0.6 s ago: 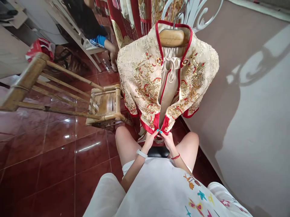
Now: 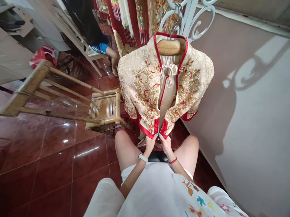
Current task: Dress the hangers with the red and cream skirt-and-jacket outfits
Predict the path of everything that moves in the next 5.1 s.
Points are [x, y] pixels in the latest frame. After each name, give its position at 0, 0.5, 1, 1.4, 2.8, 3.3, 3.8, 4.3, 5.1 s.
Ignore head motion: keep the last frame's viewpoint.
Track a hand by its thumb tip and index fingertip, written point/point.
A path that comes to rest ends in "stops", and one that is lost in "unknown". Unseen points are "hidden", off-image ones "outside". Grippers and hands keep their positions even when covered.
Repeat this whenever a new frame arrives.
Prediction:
left hand: [159, 133]/[156, 130] [159, 133]/[155, 129] [160, 132]/[156, 128] [161, 131]/[158, 129] [160, 132]/[159, 131] [162, 130]/[159, 134] [161, 125]/[163, 126] [160, 132]/[157, 134] [162, 114]/[162, 115]
right hand: [159, 134]/[160, 136] [160, 132]/[160, 131] [164, 134]/[165, 136] [160, 129]/[161, 133] [157, 129]/[158, 134] [156, 129]/[158, 133] [158, 127]/[161, 133] [162, 119]/[164, 124] [171, 60]/[171, 65]

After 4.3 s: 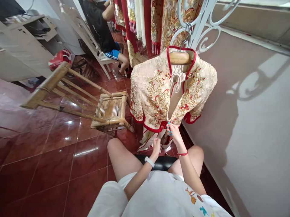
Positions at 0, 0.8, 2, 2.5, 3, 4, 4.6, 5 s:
cream embroidered jacket: [172, 93] [169, 96] [168, 91] [168, 98] [167, 95] [166, 97] [169, 94] [170, 95]
left hand: [164, 136]/[160, 138] [167, 118]/[166, 119] [132, 108]/[127, 104] [137, 127]/[135, 125] [142, 116]/[141, 118] [136, 123]/[135, 120] [138, 91]/[127, 80] [136, 76]/[133, 70]
right hand: [167, 122]/[168, 128] [179, 68]/[179, 73] [203, 110]/[200, 109] [190, 126]/[188, 125] unknown

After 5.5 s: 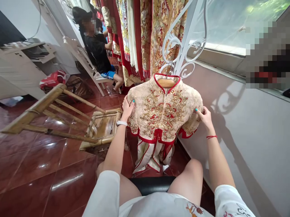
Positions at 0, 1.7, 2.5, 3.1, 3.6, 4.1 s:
cream embroidered jacket: [163, 112] [162, 109] [163, 111] [162, 112] [163, 113] [173, 110]
left hand: [135, 101]/[128, 95] [139, 135]/[137, 137] [149, 122]/[153, 118] [166, 95]/[167, 95] [166, 94]/[168, 95] [141, 92]/[132, 78]
right hand: [197, 109]/[197, 109] [174, 138]/[176, 141] [166, 96]/[167, 99] [165, 97]/[166, 101] [167, 105]/[168, 109] [182, 136]/[185, 137]

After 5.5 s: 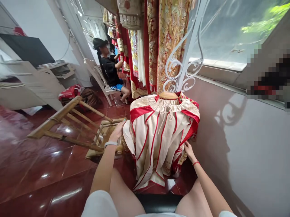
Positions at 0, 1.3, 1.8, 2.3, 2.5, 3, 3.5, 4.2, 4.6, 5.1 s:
cream embroidered jacket: [128, 136] [64, 137] stops
left hand: [129, 118]/[127, 121] [36, 116]/[21, 115] [155, 118]/[157, 114] [163, 167]/[164, 170] [154, 139]/[158, 134] [160, 120]/[162, 119] [135, 144]/[140, 142] [165, 113]/[165, 115] [156, 120]/[156, 123] [146, 103]/[146, 94]
right hand: [180, 141]/[180, 141] [180, 176]/[179, 173] [165, 112]/[168, 115] [190, 109]/[188, 113] [187, 160]/[190, 168] [169, 114]/[165, 114] [185, 128]/[183, 128] [166, 115]/[165, 118] [168, 137]/[168, 141] [195, 111]/[196, 102]

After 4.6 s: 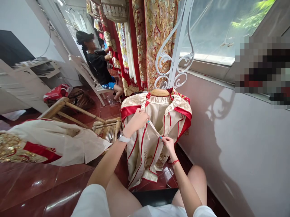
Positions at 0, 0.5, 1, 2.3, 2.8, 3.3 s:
cream skirt with red trim: [153, 139] [154, 140] [152, 136] [111, 157] [84, 148] [68, 142]
left hand: [149, 119]/[149, 123] [138, 103]/[138, 93] [132, 97]/[134, 98] unknown
right hand: [162, 136]/[163, 139] [188, 108]/[188, 100] [180, 117]/[177, 118] [64, 140]/[75, 120] [158, 154]/[155, 146] [183, 103]/[186, 100]

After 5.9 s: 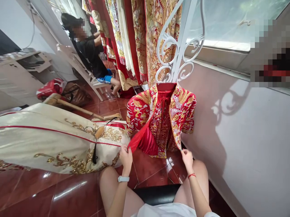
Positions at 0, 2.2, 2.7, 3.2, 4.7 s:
red embroidered jacket: [161, 118] [19, 146] [43, 143] stops
red embroidered skirt: [156, 137] [162, 124] [156, 127] [157, 125] [159, 127]
left hand: [132, 148]/[132, 146] outside [44, 122]/[30, 110] [162, 124]/[164, 120] [148, 112]/[145, 105]
right hand: [176, 148]/[176, 148] [161, 138]/[161, 140] [163, 117]/[165, 108] unknown

